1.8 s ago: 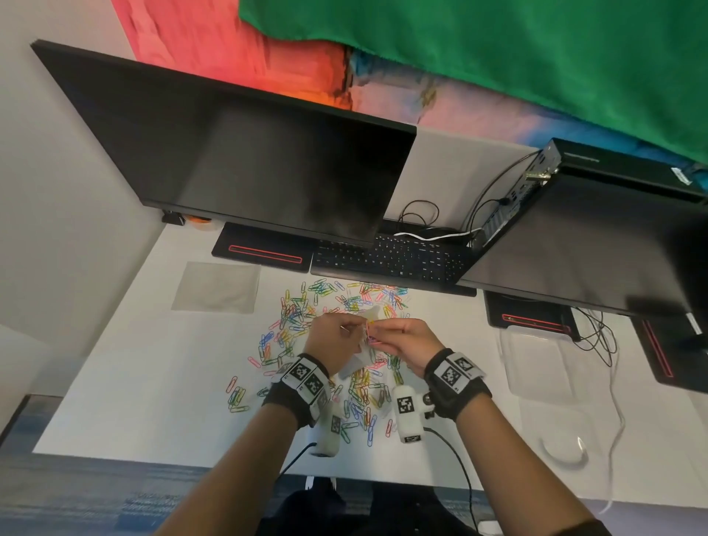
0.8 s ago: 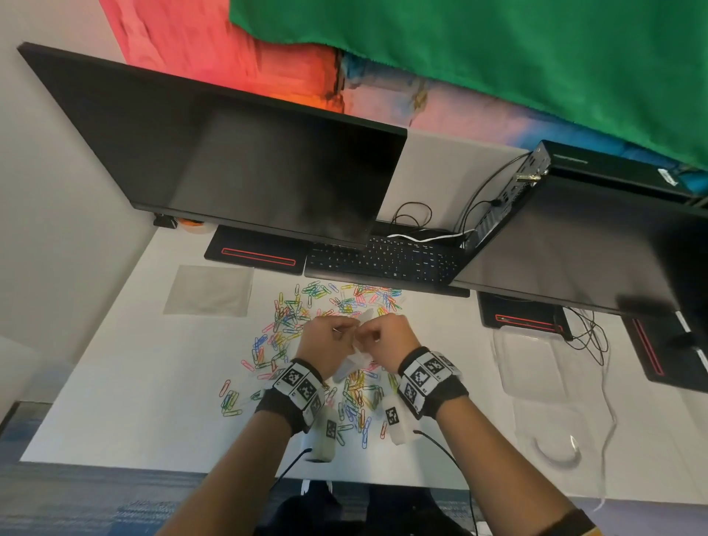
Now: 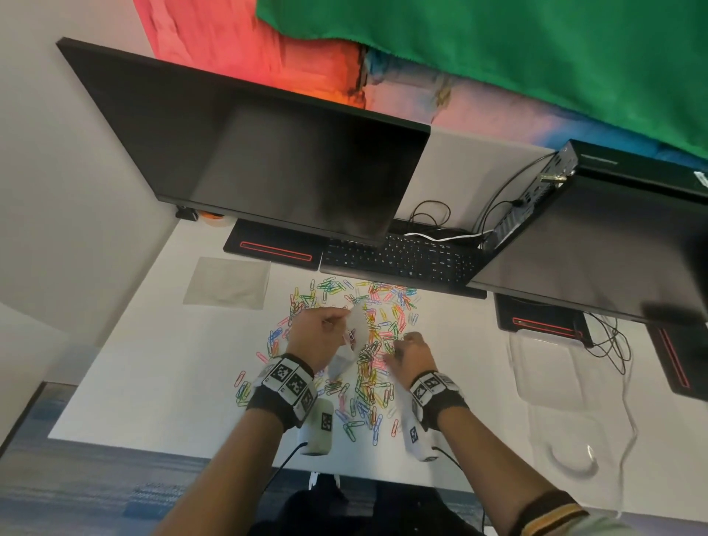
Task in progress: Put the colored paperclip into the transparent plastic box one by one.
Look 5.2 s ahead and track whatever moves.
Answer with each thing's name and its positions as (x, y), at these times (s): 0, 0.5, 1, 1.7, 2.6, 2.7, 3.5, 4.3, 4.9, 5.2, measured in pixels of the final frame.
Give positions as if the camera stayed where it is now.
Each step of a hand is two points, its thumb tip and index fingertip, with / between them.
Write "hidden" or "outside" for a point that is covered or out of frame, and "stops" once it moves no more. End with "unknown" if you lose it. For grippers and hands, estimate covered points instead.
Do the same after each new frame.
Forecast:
small clear plastic bag: (351, 338) (351, 339) (364, 337) (365, 350) (359, 337) (360, 337) (370, 347) (358, 341) stops
left hand: (339, 318)/(349, 312) (339, 318)/(349, 313) (355, 321)/(365, 315) (368, 324)/(374, 321) (349, 318)/(358, 313) (349, 319)/(358, 314) (363, 324)/(371, 320) (344, 320)/(354, 314) (338, 322)/(348, 316) (339, 321)/(349, 315)
right hand: (384, 356)/(395, 351) (394, 355)/(394, 358) (387, 326)/(378, 322) (376, 328)/(362, 329) (401, 323)/(394, 299) (404, 318)/(395, 305) (377, 328)/(375, 323) (421, 309)/(424, 299) (393, 330)/(388, 329) (402, 313)/(402, 309)

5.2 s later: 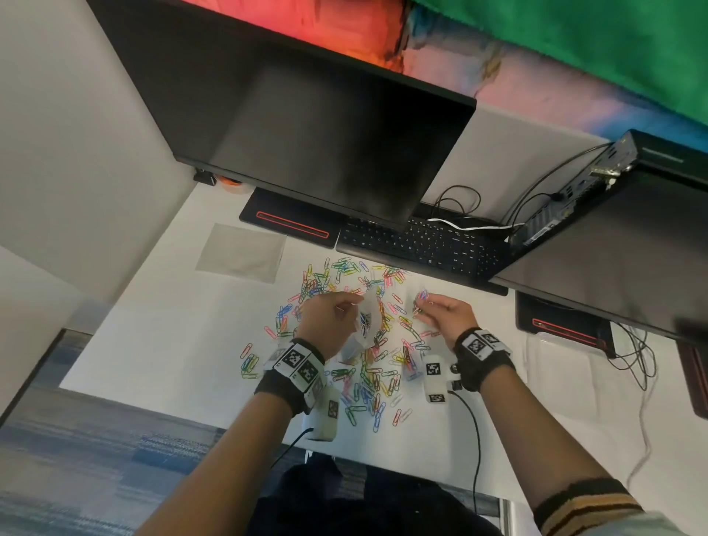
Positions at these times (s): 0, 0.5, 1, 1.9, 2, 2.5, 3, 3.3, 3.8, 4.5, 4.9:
small clear plastic bag: (364, 325) (376, 332) (379, 335) (366, 323) (365, 324) (370, 327) (376, 326) (373, 341) (365, 327) (341, 321) (344, 318)
left hand: (351, 305)/(362, 300) (373, 305)/(383, 304) (379, 308)/(387, 305) (350, 299)/(365, 296) (349, 299)/(364, 296) (352, 305)/(367, 301) (364, 308)/(376, 306) (370, 313)/(379, 310) (352, 301)/(364, 296) (328, 298)/(338, 292) (331, 296)/(344, 292)
right hand: (417, 303)/(418, 299) (375, 321)/(374, 312) (387, 315)/(377, 314) (408, 351)/(428, 327) (396, 359)/(413, 328) (403, 358)/(396, 356) (402, 316)/(401, 304) (384, 324)/(375, 325) (411, 388)/(446, 349) (376, 332)/(383, 315) (398, 330)/(394, 328)

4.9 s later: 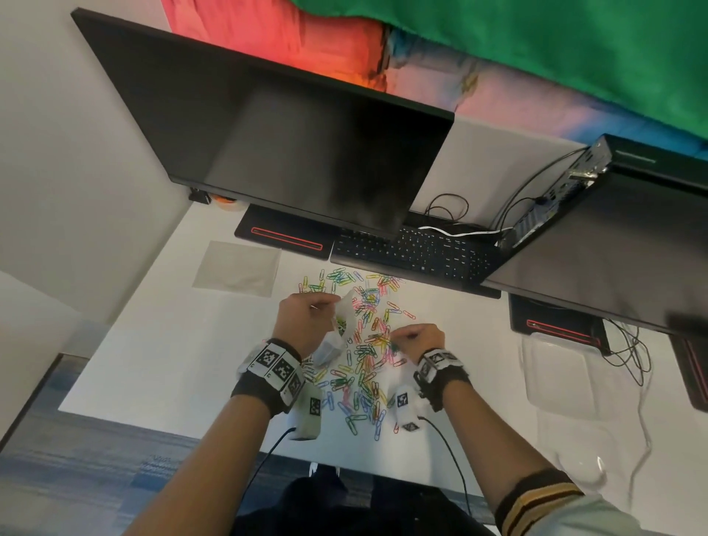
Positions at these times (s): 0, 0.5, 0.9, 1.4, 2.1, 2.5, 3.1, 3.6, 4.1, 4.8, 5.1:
small clear plastic bag: (340, 327) (349, 332) (345, 337) (349, 337) (349, 323) (346, 327) (357, 324) (359, 340) (360, 321) (350, 316) (343, 316)
left hand: (326, 306)/(339, 301) (344, 305)/(353, 303) (342, 307)/(352, 302) (344, 308)/(355, 303) (336, 302)/(348, 299) (332, 306)/(345, 302) (340, 309)/(353, 304) (354, 319)/(364, 315) (340, 308)/(353, 302) (336, 300)/(349, 295) (332, 299)/(343, 295)
right hand: (395, 337)/(391, 335) (362, 309)/(361, 302) (351, 313)/(350, 317) (360, 315)/(350, 316) (390, 344)/(401, 320) (361, 358)/(368, 332) (404, 321)/(403, 318) (365, 327)/(358, 330) (394, 295)/(390, 288) (377, 311)/(369, 300) (391, 294)/(395, 289)

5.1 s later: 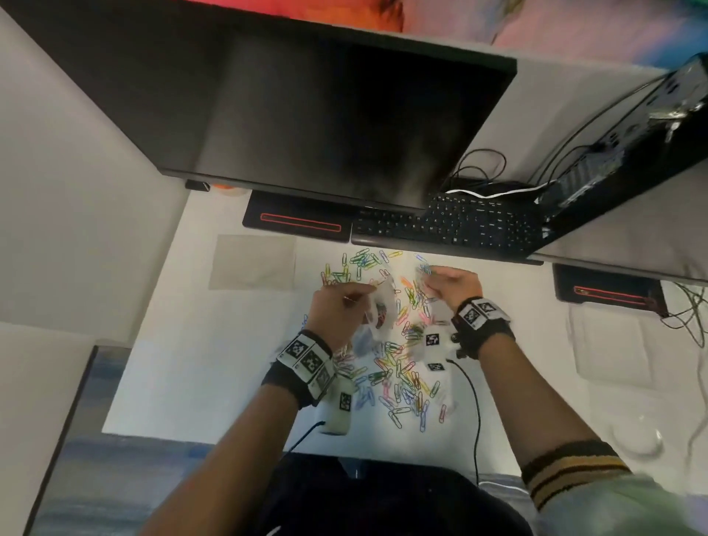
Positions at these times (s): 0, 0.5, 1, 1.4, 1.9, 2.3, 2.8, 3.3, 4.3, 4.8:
small clear plastic bag: (377, 315) (392, 333) (397, 341) (399, 343) (389, 331) (387, 327) (396, 323) (400, 334) (382, 327) (391, 326)
loose colored paperclips: (381, 337) (381, 337) (381, 337) (381, 337) (381, 343) (379, 340) (392, 354) (392, 354) (380, 341) (385, 351)
left hand: (364, 297)/(375, 291) (384, 307)/(393, 303) (388, 319)/(399, 311) (386, 316)/(394, 308) (376, 313)/(384, 304) (372, 312)/(383, 303) (381, 311)/(391, 302) (395, 309)/(408, 306) (362, 315)/(375, 307) (378, 311)/(389, 303)
right hand: (425, 277)/(428, 270) (394, 317)/(391, 311) (401, 321)/(394, 315) (409, 328)/(398, 321) (427, 438)/(426, 375) (416, 383)/(411, 379) (436, 315)/(429, 309) (405, 317)/(397, 314) (426, 336)/(415, 332) (429, 299)/(426, 291)

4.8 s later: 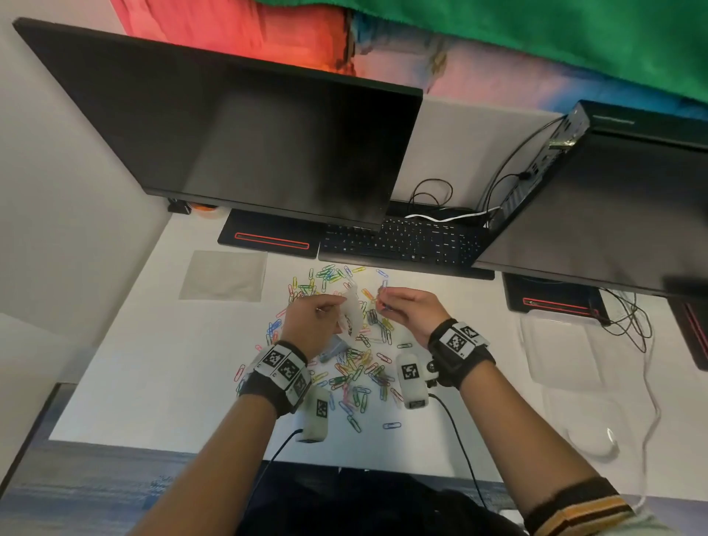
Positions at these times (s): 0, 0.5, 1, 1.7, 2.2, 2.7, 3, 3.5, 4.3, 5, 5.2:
small clear plastic bag: (346, 323) (350, 333) (346, 320) (320, 322) (331, 323) (346, 325) (341, 327) (311, 306) (252, 300) (277, 306) (276, 317)
loose colored paperclips: (342, 347) (342, 347) (342, 347) (339, 347) (338, 347) (338, 347) (338, 347) (338, 347) (315, 348) (306, 347) (306, 347)
left hand: (333, 308)/(344, 302) (346, 308)/(355, 304) (334, 305)/(344, 297) (298, 306)/(307, 297) (315, 308)/(325, 299) (339, 304)/(348, 300) (336, 300)/(348, 297) (299, 280)/(311, 278) (234, 285)/(247, 279) (261, 299)/(272, 292) (258, 297)/(271, 293)
right hand: (381, 297)/(379, 292) (354, 313)/(352, 312) (381, 312)/(378, 301) (364, 307)/(367, 286) (377, 318)/(376, 317) (355, 303)/(352, 304) (349, 301)/(342, 304) (317, 277)/(313, 278) (332, 296)/(329, 275) (294, 300)/(289, 293) (288, 305)/(273, 299)

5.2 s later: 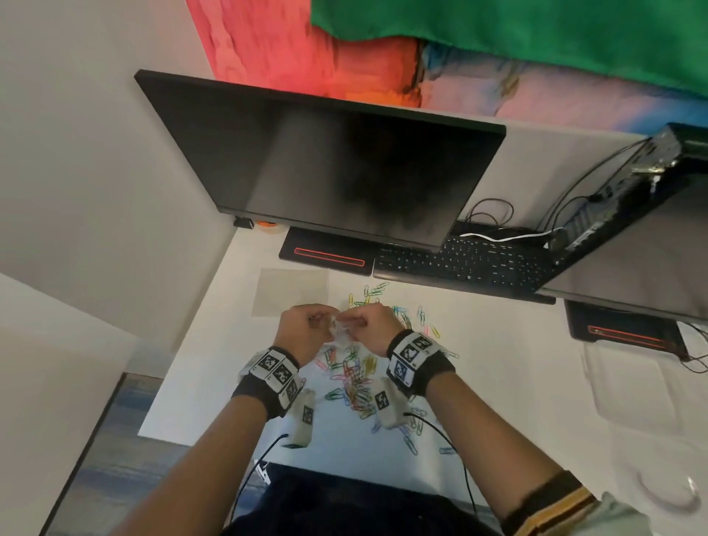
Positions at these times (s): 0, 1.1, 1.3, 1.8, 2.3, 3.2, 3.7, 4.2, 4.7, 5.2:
small clear plastic bag: (341, 337) (391, 353) (394, 354) (399, 355) (397, 357) (383, 337) (387, 343) (384, 342) (375, 332) (299, 326)
loose colored paperclips: (368, 370) (397, 375) (397, 374) (401, 377) (401, 377) (390, 375) (392, 377) (392, 374) (392, 374) (364, 369)
left hand: (324, 318)/(336, 314) (370, 325)/(386, 327) (374, 325)/(389, 327) (385, 328)/(400, 328) (390, 329)/(404, 328) (370, 316)/(380, 314) (375, 326)/(386, 323) (378, 323)/(388, 321) (353, 308)/(366, 307) (285, 301)/(298, 300)
right hand: (352, 326)/(337, 320) (423, 395)/(436, 352) (425, 379)/(421, 349) (440, 353)/(441, 351) (415, 331)/(405, 329) (407, 362)/(399, 332) (429, 350)/(427, 353) (411, 319)/(402, 314) (416, 293)/(408, 287) (375, 337)/(379, 310)

